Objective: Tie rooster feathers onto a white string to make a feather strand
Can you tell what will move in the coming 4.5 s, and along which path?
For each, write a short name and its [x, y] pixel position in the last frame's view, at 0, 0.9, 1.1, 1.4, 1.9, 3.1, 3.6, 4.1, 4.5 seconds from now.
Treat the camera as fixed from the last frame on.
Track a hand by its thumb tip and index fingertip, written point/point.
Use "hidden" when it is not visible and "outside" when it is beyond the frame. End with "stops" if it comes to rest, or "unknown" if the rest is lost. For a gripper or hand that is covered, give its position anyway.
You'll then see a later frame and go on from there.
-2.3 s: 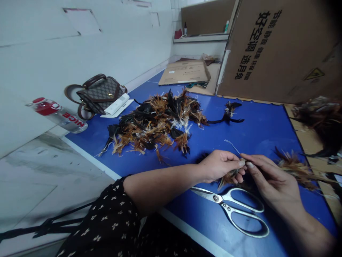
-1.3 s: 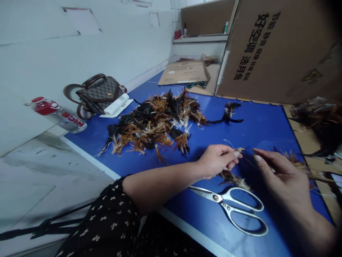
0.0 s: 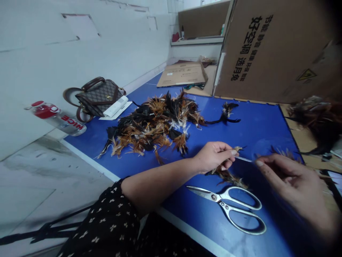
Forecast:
small brown feather tuft: [229, 158] [233, 161] [235, 163] [240, 168] [236, 169] [234, 174] [238, 180] [241, 180] [237, 179]
left hand: [243, 151]/[234, 157] [236, 157]/[232, 163] [235, 173]/[236, 178] [248, 163]/[242, 169] [244, 160]/[242, 164] [245, 161]/[240, 160] [244, 169]/[244, 173] [239, 163]/[240, 165] [242, 165]/[237, 164]
right hand: [256, 163]/[259, 166] [238, 175]/[234, 175] [246, 172]/[245, 177] [246, 167]/[245, 166] [243, 163]/[246, 159] [243, 163]/[241, 161] unknown

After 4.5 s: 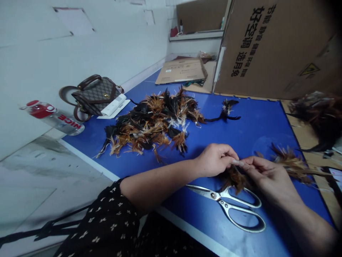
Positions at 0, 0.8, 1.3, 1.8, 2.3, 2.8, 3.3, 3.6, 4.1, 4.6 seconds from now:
small brown feather tuft: [237, 177] [240, 187] [239, 181] [234, 181] [231, 175] [230, 174] [231, 176] [229, 169] [235, 175] [231, 175]
white string piece: hidden [245, 157] [243, 150] [241, 158] [243, 156] [246, 159] [244, 160] [240, 155] [245, 156] [239, 159]
left hand: [242, 163]/[237, 162] [260, 178]/[244, 170] [251, 167]/[237, 161] [249, 174]/[233, 164] [237, 162]/[233, 164] [238, 161]/[235, 164] [237, 166]/[236, 166] [236, 154]/[228, 155] [237, 162]/[231, 161] [243, 157]/[234, 160]
right hand: [236, 165]/[239, 168] [255, 160]/[252, 160] [245, 167]/[245, 172] [242, 166]/[239, 158] [241, 164]/[242, 161] [242, 163]/[241, 163] [244, 167]/[244, 165] [245, 165]/[245, 165] [239, 164]/[240, 172] [240, 164]/[247, 175]

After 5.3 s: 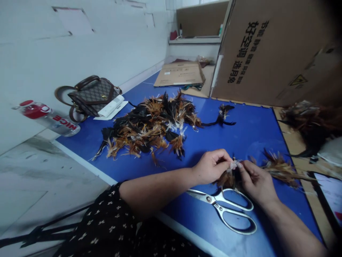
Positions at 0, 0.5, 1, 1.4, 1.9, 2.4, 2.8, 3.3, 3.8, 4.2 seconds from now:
silver scissors: [216, 202] [216, 202] [216, 202] [216, 202] [216, 202] [216, 202] [216, 202] [215, 197] [231, 173] [233, 171]
small brown feather tuft: [227, 178] [226, 174] [233, 178] [231, 172] [225, 172] [219, 153] [207, 138] [207, 133] [202, 129] [217, 143]
white string piece: [235, 165] [226, 165] [233, 168] [236, 170] [236, 161] [238, 154] [226, 149] [222, 148] [214, 135] [224, 148]
left hand: [236, 165]/[231, 166] [231, 156]/[226, 152] [243, 169]/[234, 162] [238, 158]/[229, 157] [238, 157]/[228, 158] [231, 149]/[221, 151] [217, 134]/[211, 141] [213, 130]/[208, 136] [211, 120]/[203, 130] [228, 136]/[218, 143]
right hand: [237, 164]/[243, 178] [239, 164]/[237, 172] [236, 167]/[231, 167] [250, 161]/[246, 159] [238, 165]/[237, 166] unknown

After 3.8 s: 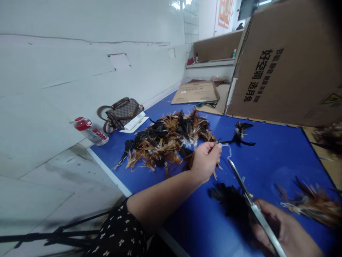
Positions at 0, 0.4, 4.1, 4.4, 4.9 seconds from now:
silver scissors: [253, 205] [255, 203] [233, 236] stops
small brown feather tuft: [217, 150] [234, 166] hidden hidden hidden
small black and brown feather cluster: [239, 134] [239, 134] [245, 132] [247, 128] [262, 108]
white string piece: [230, 155] [242, 170] [233, 167] stops
left hand: [226, 142]/[218, 151] [246, 161]/[235, 166] [249, 137]/[241, 131] [244, 137]/[241, 134] [255, 124]/[256, 118]
right hand: [249, 220]/[253, 224] [246, 209]/[249, 223] unknown

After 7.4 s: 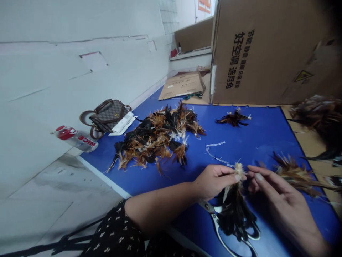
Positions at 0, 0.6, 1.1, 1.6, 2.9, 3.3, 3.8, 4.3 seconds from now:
black feather bundle: [236, 203] [226, 199] [224, 197] [223, 194] [223, 198] stops
white string piece: hidden [243, 179] [243, 179] [240, 176] [240, 182] [249, 172] [251, 177] [240, 170]
left hand: [247, 180]/[245, 181] [249, 179]/[240, 184] [248, 180]/[235, 178] [241, 170]/[236, 177] [244, 175]/[236, 180] [249, 178]/[236, 180] [248, 187]/[238, 188] [249, 180]/[236, 183]
right hand: [254, 178]/[248, 168] [248, 182]/[250, 192] [247, 185]/[250, 195] [248, 186]/[249, 194] [246, 193]/[245, 198] [250, 185]/[249, 180] [245, 187]/[246, 186] [250, 183]/[251, 179]

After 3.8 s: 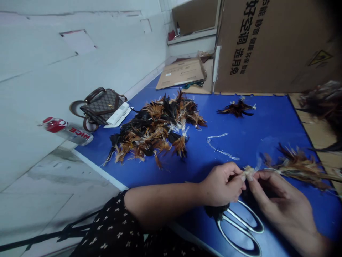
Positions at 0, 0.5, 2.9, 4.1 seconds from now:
black feather bundle: [227, 194] [226, 194] [219, 179] [231, 185]
white string piece: [259, 171] [248, 164] [277, 154] [259, 146]
left hand: [253, 181]/[242, 182] [255, 174]/[240, 176] [238, 157]/[227, 159] [251, 174]/[241, 175]
right hand: [249, 180]/[250, 179] [256, 177]/[257, 173] [289, 161]/[290, 163] [250, 177]/[248, 176]

